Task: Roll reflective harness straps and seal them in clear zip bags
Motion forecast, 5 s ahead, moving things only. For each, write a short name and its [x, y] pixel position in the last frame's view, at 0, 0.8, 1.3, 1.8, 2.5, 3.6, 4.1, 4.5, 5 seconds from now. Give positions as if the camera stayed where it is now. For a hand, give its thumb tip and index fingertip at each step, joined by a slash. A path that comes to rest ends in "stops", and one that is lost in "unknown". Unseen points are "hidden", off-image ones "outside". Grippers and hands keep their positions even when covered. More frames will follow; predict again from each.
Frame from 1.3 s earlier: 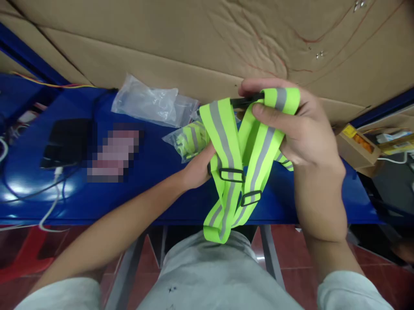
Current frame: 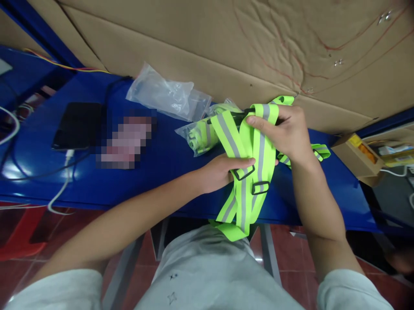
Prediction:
neon reflective harness strap: [248, 159] [244, 163] [241, 164] [239, 169] [239, 162] [241, 160] [250, 167] [253, 175] [244, 172]
left hand: [261, 161]/[271, 158] [258, 155]/[253, 148] [257, 155]/[252, 138] [258, 159]/[257, 157] [256, 176]/[258, 157] [261, 165]/[260, 166] [265, 192]/[266, 182] [261, 202]/[269, 195] [259, 182]/[265, 173]
right hand: [245, 119]/[246, 120] [243, 125]/[241, 113] [237, 124]/[239, 122] [232, 133]/[238, 132] [244, 131]/[241, 127] [244, 128]/[247, 142] [256, 145]/[257, 151] [253, 150]/[250, 151] [239, 162]/[240, 144]

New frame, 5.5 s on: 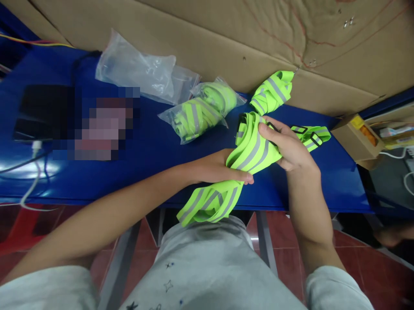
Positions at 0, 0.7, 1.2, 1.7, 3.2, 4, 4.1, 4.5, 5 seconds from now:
neon reflective harness strap: [249, 153] [228, 135] [214, 120] [204, 110] [238, 145] [240, 165] [246, 157] [245, 165] [233, 163]
left hand: [256, 182]/[255, 177] [252, 143]/[247, 140] [236, 119]/[241, 124] [225, 105]/[227, 108] [261, 164]/[254, 159] [252, 190]/[256, 180] [254, 180]/[255, 170] [244, 197]/[246, 195] [244, 189]/[246, 188]
right hand: [256, 124]/[252, 123] [273, 131]/[264, 136] [206, 197]/[223, 190] [237, 204]/[248, 191] [263, 183]/[279, 144] [232, 179]/[233, 147] [235, 167]/[242, 140] [239, 143]/[233, 143] [226, 172]/[223, 146]

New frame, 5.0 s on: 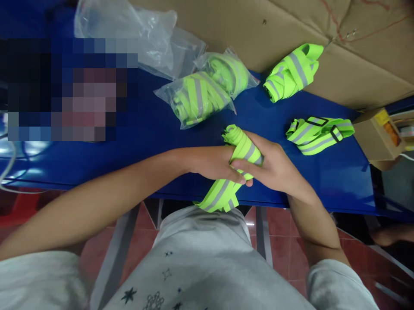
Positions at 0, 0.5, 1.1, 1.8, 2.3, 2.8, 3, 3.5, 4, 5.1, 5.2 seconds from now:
neon reflective harness strap: [241, 155] [270, 130] [277, 125] [271, 142] [250, 154] [246, 151] [243, 153] [266, 135] [256, 158] [263, 139] [263, 141]
left hand: [251, 185]/[254, 185] [267, 168]/[264, 155] [282, 154]/[254, 160] [262, 178]/[264, 184] [258, 172]/[260, 178] [257, 175]/[260, 173] [242, 175]/[260, 174] [259, 174]/[261, 165] [257, 191]/[259, 193] [250, 188]/[250, 179] [250, 186]/[251, 176]
right hand: [233, 165]/[230, 135] [269, 128]/[275, 106] [276, 128]/[281, 113] [279, 122]/[264, 117] [258, 145]/[246, 126] [239, 145]/[241, 129] [240, 151]/[235, 137] [263, 131]/[263, 113] [260, 131]/[244, 128] [265, 134]/[260, 121] [268, 131]/[259, 123]

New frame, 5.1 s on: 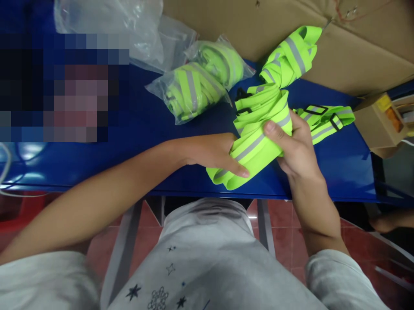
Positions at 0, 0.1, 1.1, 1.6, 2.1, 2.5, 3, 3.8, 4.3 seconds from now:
neon reflective harness strap: [260, 131] [260, 133] [247, 133] [245, 136] [251, 138] [264, 123] [288, 128] [257, 197] [256, 209]
clear zip bag: [113, 22] [113, 22] [113, 22] [113, 22] [113, 22] [120, 20] [203, 59] [220, 155] [210, 164]
left hand: [249, 181]/[248, 172] [249, 179]/[249, 169] [251, 132]/[241, 105] [243, 181]/[262, 154] unknown
right hand: [262, 125]/[256, 112] [264, 122]/[255, 114] [247, 154]/[255, 124] [246, 151]/[251, 106] [239, 158]/[244, 124] [251, 140]/[261, 116] [297, 131]/[269, 122] [266, 209]/[241, 170] [261, 222]/[240, 183]

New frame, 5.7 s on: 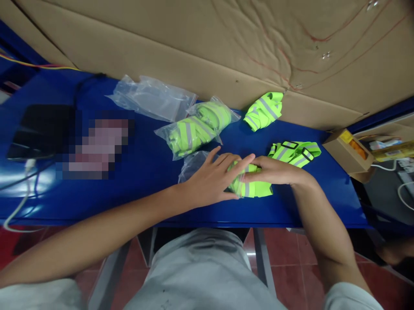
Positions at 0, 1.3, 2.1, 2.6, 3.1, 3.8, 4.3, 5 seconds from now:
neon reflective harness strap: [250, 180] [220, 154] [215, 185] [216, 184] [216, 181] [215, 178] [215, 178] [218, 186]
clear zip bag: [204, 171] [226, 156] [215, 184] [216, 183] [216, 180] [216, 175] [215, 176] [218, 183]
left hand: [236, 197]/[251, 158] [254, 164]/[257, 124] [225, 138]/[235, 152] [230, 147]/[234, 149] [229, 146]/[230, 150] [212, 131]/[224, 138] [212, 133]/[225, 136] [220, 140]/[232, 144]
right hand: [239, 180]/[235, 174] [255, 166]/[237, 166] [246, 166]/[248, 165] [247, 161]/[254, 157] [247, 161]/[251, 167] [246, 163]/[254, 168] [244, 157]/[250, 160] [240, 162]/[244, 164]

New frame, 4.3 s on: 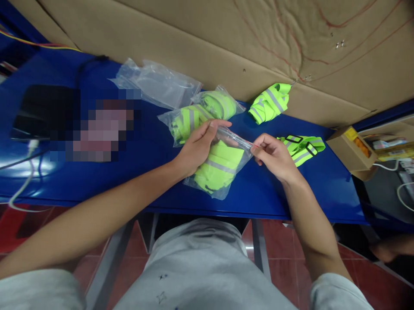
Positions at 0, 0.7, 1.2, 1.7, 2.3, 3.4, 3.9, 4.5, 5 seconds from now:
neon reflective harness strap: [218, 167] [221, 174] [223, 179] [222, 183] [223, 188] [237, 150] [243, 142] [254, 134] [254, 134]
clear zip bag: [219, 164] [221, 171] [223, 175] [222, 179] [224, 184] [238, 146] [244, 141] [258, 133] [258, 133]
clear zip bag: [154, 83] [154, 83] [154, 83] [154, 83] [154, 83] [154, 83] [161, 82] [223, 111] [213, 153]
left hand: [217, 120]/[230, 125] [225, 128]/[237, 133] [231, 134]/[241, 138] [232, 137]/[243, 138] [243, 159]/[245, 145] [241, 160]/[239, 132] [183, 103]/[182, 99] [225, 138]/[227, 136] [233, 174]/[248, 143]
right hand: [249, 147]/[254, 151] [244, 152]/[247, 155] [242, 154]/[245, 156] [240, 155]/[242, 158] [236, 157]/[239, 159] [262, 132]/[259, 139] [270, 133]/[267, 127] [255, 143]/[247, 142] [239, 157]/[237, 159]

